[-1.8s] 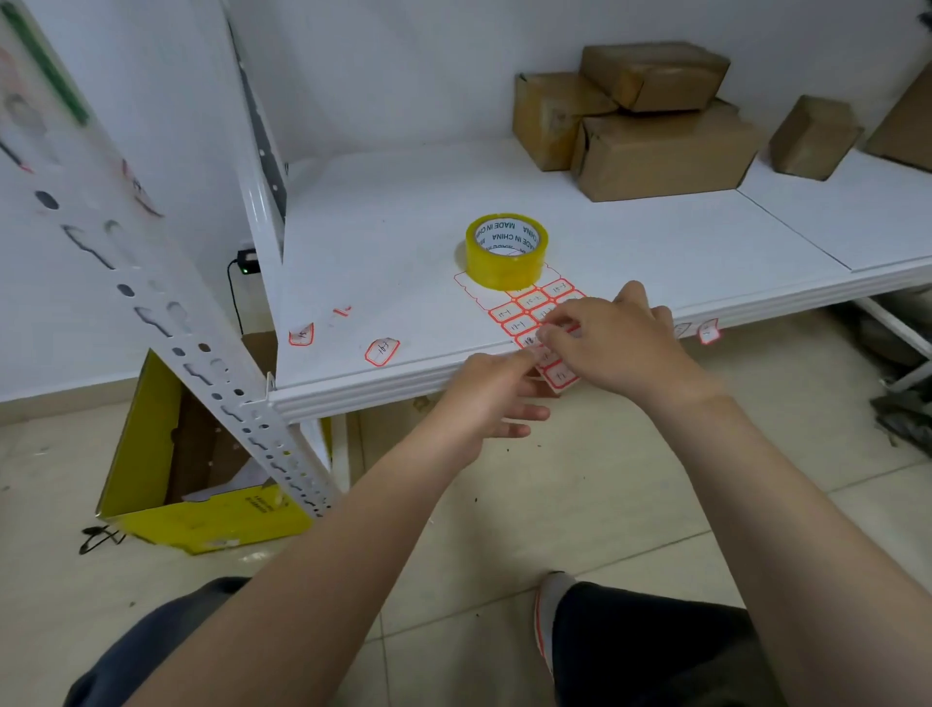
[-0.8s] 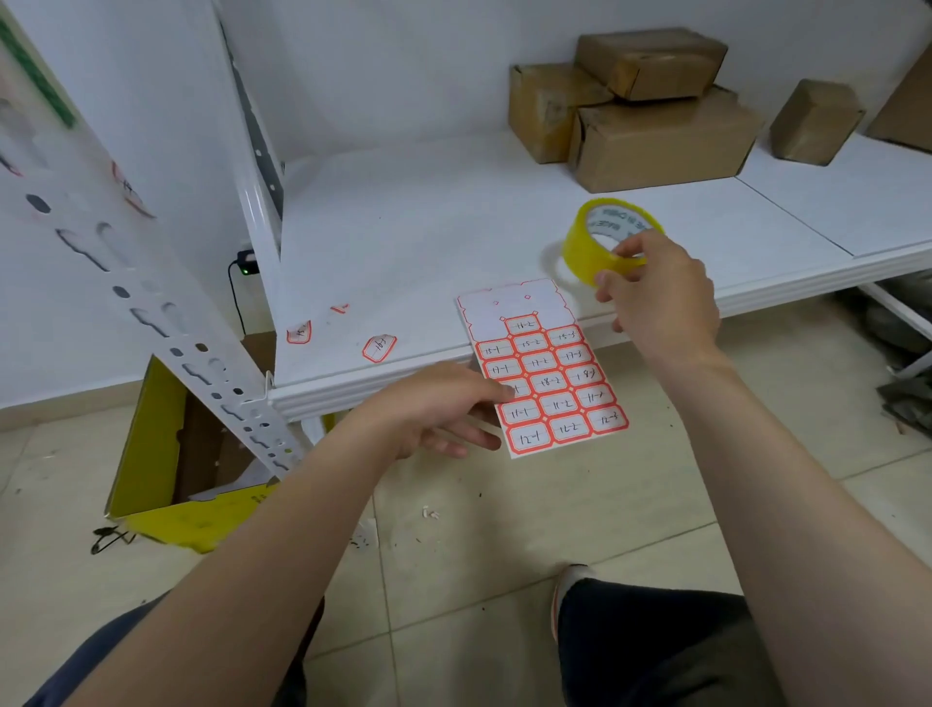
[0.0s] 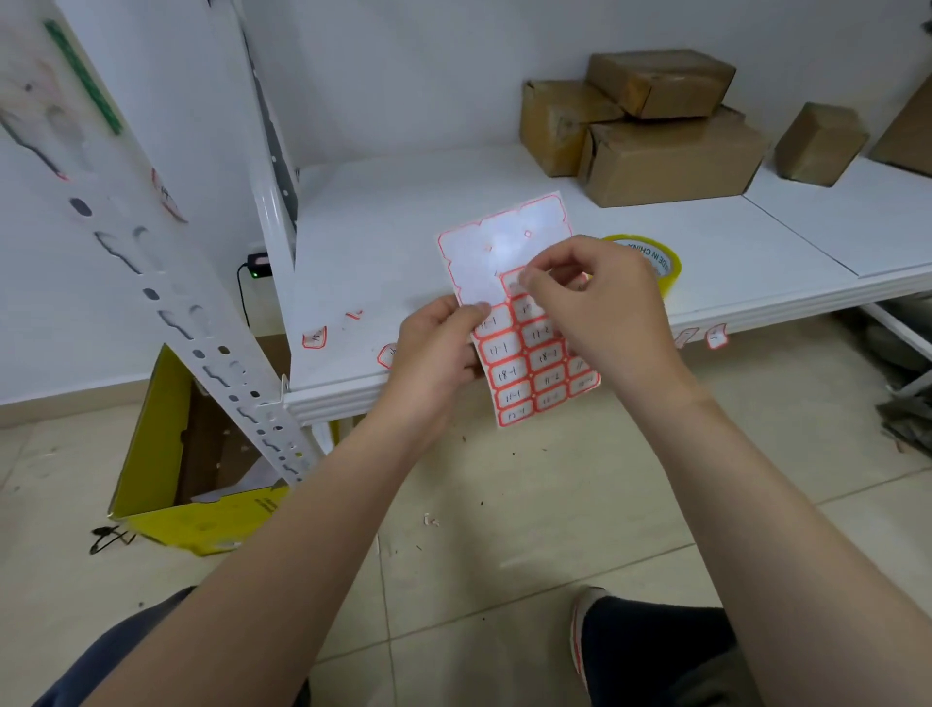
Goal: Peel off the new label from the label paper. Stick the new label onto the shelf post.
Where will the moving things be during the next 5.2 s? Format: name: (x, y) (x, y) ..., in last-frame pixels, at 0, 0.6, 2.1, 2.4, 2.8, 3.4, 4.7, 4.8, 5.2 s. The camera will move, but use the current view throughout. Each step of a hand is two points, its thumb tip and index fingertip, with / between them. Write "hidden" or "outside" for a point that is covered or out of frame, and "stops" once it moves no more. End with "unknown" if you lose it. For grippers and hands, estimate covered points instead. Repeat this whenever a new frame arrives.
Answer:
sheet of red-bordered labels: (520, 309) (484, 279) (510, 284) (499, 286) (397, 277) stops
red-bordered label marked 11-2: hidden hidden (559, 239) (552, 239) (434, 217) (124, 72) (47, 78) (58, 77) (22, 96)
left hand: (485, 313)/(501, 310) (462, 268)/(482, 259) (465, 270)/(478, 292) (477, 262)/(472, 265) (407, 201)/(431, 208) (110, 124)/(116, 102) (62, 129)/(44, 104) (65, 125)/(55, 106) outside
right hand: (529, 270)/(529, 272) (485, 282)/(495, 257) (566, 237)/(559, 251) (560, 236)/(556, 251) (445, 219)/(432, 236) (163, 89)/(157, 117) (69, 92)/(54, 135) (79, 94)/(37, 142) (63, 98)/(79, 85)

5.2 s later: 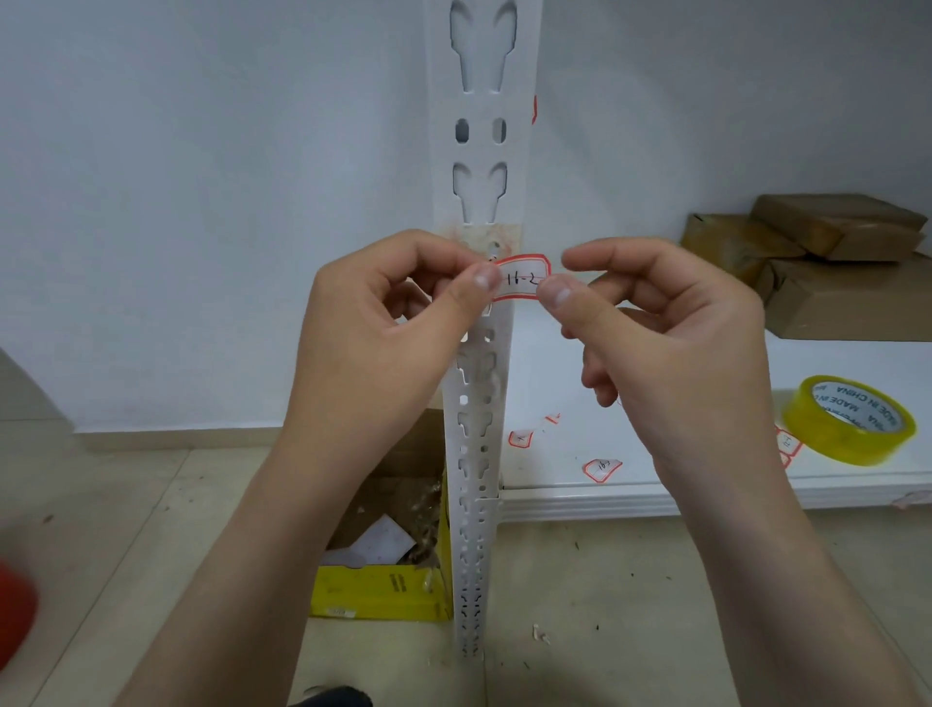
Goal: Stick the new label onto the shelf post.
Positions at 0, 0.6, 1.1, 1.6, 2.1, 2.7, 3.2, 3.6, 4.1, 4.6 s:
red-bordered label marked 11-2: (517, 277) (485, 270) (479, 256) stops
left hand: (487, 266)/(497, 276) (457, 239)/(466, 263) (460, 226)/(458, 249) (467, 233)/(459, 246) (464, 234)/(461, 249) (467, 232)/(461, 248) (468, 229)/(460, 248) stops
right hand: (547, 281)/(564, 274) (514, 261)/(512, 277) (503, 238)/(509, 249) (498, 240)/(505, 252) (500, 240)/(504, 253) (498, 237)/(504, 254) stops

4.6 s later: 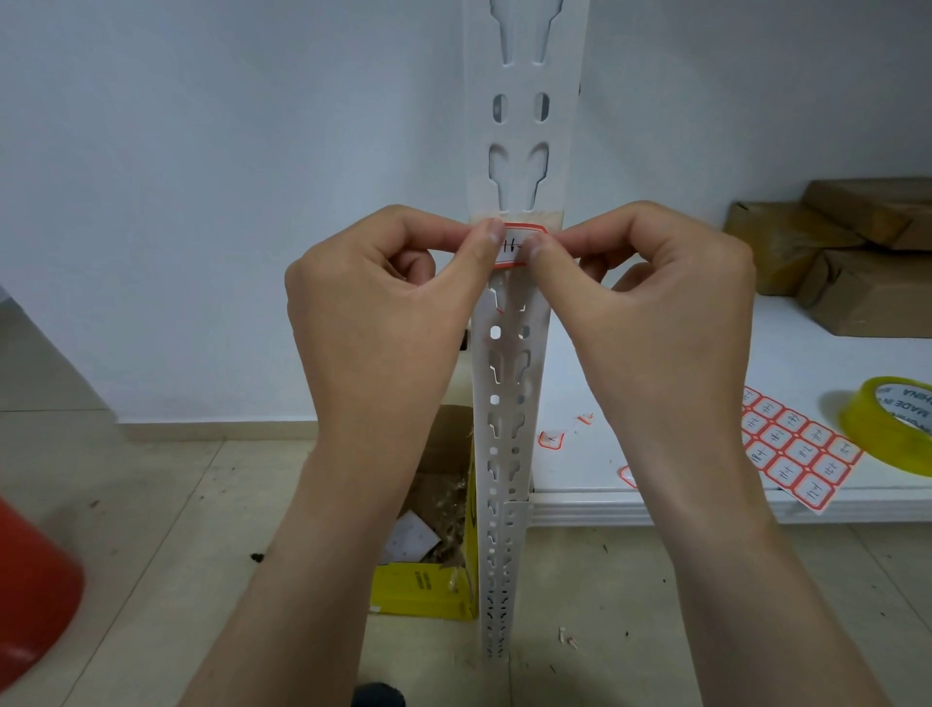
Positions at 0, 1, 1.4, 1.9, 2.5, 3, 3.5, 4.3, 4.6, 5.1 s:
left hand: (503, 211)/(494, 232) (497, 208)/(469, 246) (502, 215)/(477, 186) (480, 212)/(474, 189) (476, 212)/(483, 209) (483, 231)/(465, 191) (500, 248)/(463, 194) (490, 216)/(474, 211) (489, 214)/(474, 207) (487, 238)/(465, 196)
right hand: (530, 224)/(544, 240) (542, 220)/(581, 224) (536, 207)/(554, 176) (544, 202)/(562, 174) (550, 203)/(554, 188) (556, 234)/(559, 200) (534, 235)/(559, 191) (538, 204)/(554, 201) (542, 206)/(554, 207) (545, 243)/(554, 212)

